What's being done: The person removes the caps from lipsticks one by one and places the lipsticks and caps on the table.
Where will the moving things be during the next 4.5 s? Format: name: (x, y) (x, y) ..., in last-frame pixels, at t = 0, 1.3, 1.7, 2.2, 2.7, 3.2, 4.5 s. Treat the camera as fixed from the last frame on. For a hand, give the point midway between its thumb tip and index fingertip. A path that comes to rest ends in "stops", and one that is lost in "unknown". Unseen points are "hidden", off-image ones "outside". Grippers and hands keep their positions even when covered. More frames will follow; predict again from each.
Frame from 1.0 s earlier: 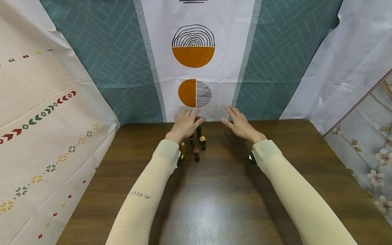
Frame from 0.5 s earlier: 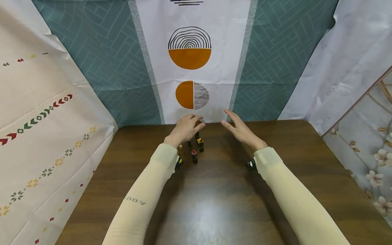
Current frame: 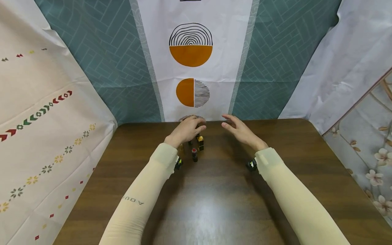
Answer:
square black and gold lipstick: (201, 148) (201, 148) (201, 148) (201, 148) (203, 147) (205, 143) (213, 133)
square black and gold lipstick cap: (201, 141) (201, 141) (201, 141) (201, 141) (202, 139) (203, 135) (208, 131)
left hand: (204, 125) (203, 137) (203, 140) (202, 141) (202, 138) (204, 134) (208, 132)
right hand: (221, 120) (214, 128) (215, 130) (212, 131) (210, 134) (209, 135) (214, 130)

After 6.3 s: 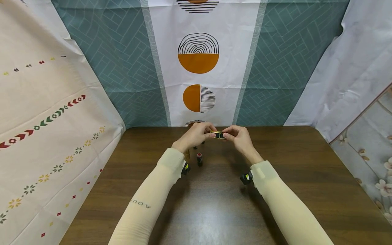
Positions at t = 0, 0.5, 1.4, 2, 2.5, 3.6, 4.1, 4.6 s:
square black and gold lipstick: (224, 135) (223, 136) (224, 136) (226, 135) (247, 131) (241, 131) stops
square black and gold lipstick cap: (217, 135) (217, 135) (218, 136) (220, 135) (201, 127) (215, 129) (220, 129) (222, 131)
left hand: (214, 135) (215, 135) (216, 136) (218, 135) (201, 128) (214, 128) (220, 131) (223, 131)
right hand: (221, 134) (222, 134) (224, 134) (225, 133) (246, 129) (240, 129) stops

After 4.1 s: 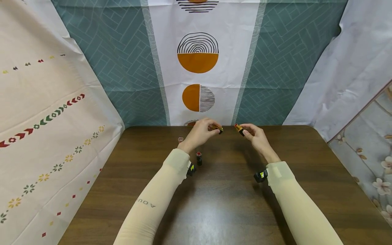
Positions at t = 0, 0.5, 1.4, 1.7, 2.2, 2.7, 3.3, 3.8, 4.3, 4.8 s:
square black and gold lipstick: (241, 130) (241, 131) (249, 135) (250, 138) (249, 141) (251, 147) (256, 148) stops
square black and gold lipstick cap: (219, 129) (221, 130) (232, 135) (234, 138) (235, 141) (240, 146) (247, 149) stops
left hand: (219, 130) (222, 131) (234, 134) (238, 139) (237, 141) (242, 146) (249, 147) (253, 147) (251, 147) (245, 141)
right hand: (240, 128) (242, 130) (248, 136) (250, 140) (248, 142) (250, 147) (255, 149) (257, 148) (257, 147) (256, 142)

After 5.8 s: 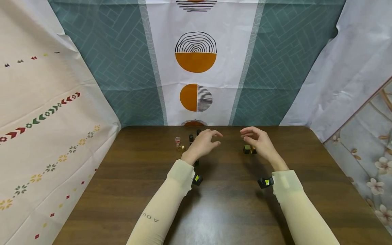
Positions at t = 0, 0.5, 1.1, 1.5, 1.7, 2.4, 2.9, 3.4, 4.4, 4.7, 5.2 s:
round black lipstick with red tip: (197, 164) (197, 164) (197, 164) (197, 164) (197, 164) (198, 163) (204, 157) (209, 156) (215, 153) stops
clear round lipstick cap: hidden hidden hidden hidden hidden (197, 156) (200, 152) (204, 151) (210, 151) stops
left hand: (220, 140) (208, 144) (203, 150) (201, 153) (201, 155) (199, 155) (202, 150) (206, 149) (209, 150) (210, 152) (212, 153)
right hand: (241, 135) (227, 147) (218, 153) (216, 154) (215, 155) (213, 156) (214, 156) (214, 156) (215, 153) stops

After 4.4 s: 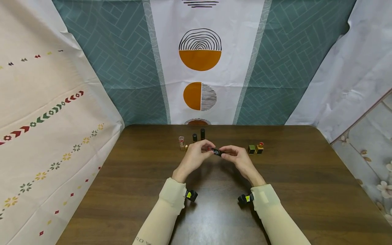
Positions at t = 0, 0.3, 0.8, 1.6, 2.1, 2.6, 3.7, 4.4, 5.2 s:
round black lipstick with red tip: (219, 153) (220, 153) (222, 152) (222, 150) (223, 149) (224, 149) (225, 149) (226, 148) (235, 143)
clear round lipstick cap: (214, 150) (214, 151) (215, 151) (216, 149) (216, 148) (216, 149) (218, 148) (219, 147) (211, 142)
right hand: (219, 153) (220, 152) (221, 152) (222, 150) (222, 148) (223, 149) (224, 148) (225, 147) (237, 143)

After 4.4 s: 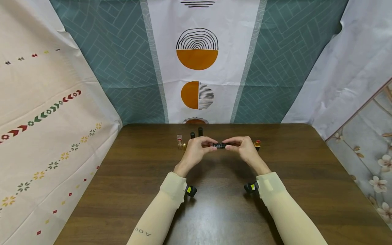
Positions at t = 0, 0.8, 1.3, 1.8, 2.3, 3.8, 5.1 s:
round black lipstick with red tip: (224, 146) (232, 141) (234, 138) (236, 138) (242, 140) (260, 153) (260, 156)
clear round lipstick cap: (216, 145) (209, 140) (215, 140) (220, 140) (225, 143) (249, 155) (251, 155)
left hand: (216, 146) (208, 141) (215, 140) (221, 139) (228, 143) (251, 156) (252, 154)
right hand: (222, 145) (235, 141) (233, 139) (236, 140) (240, 143) (259, 156) (258, 154)

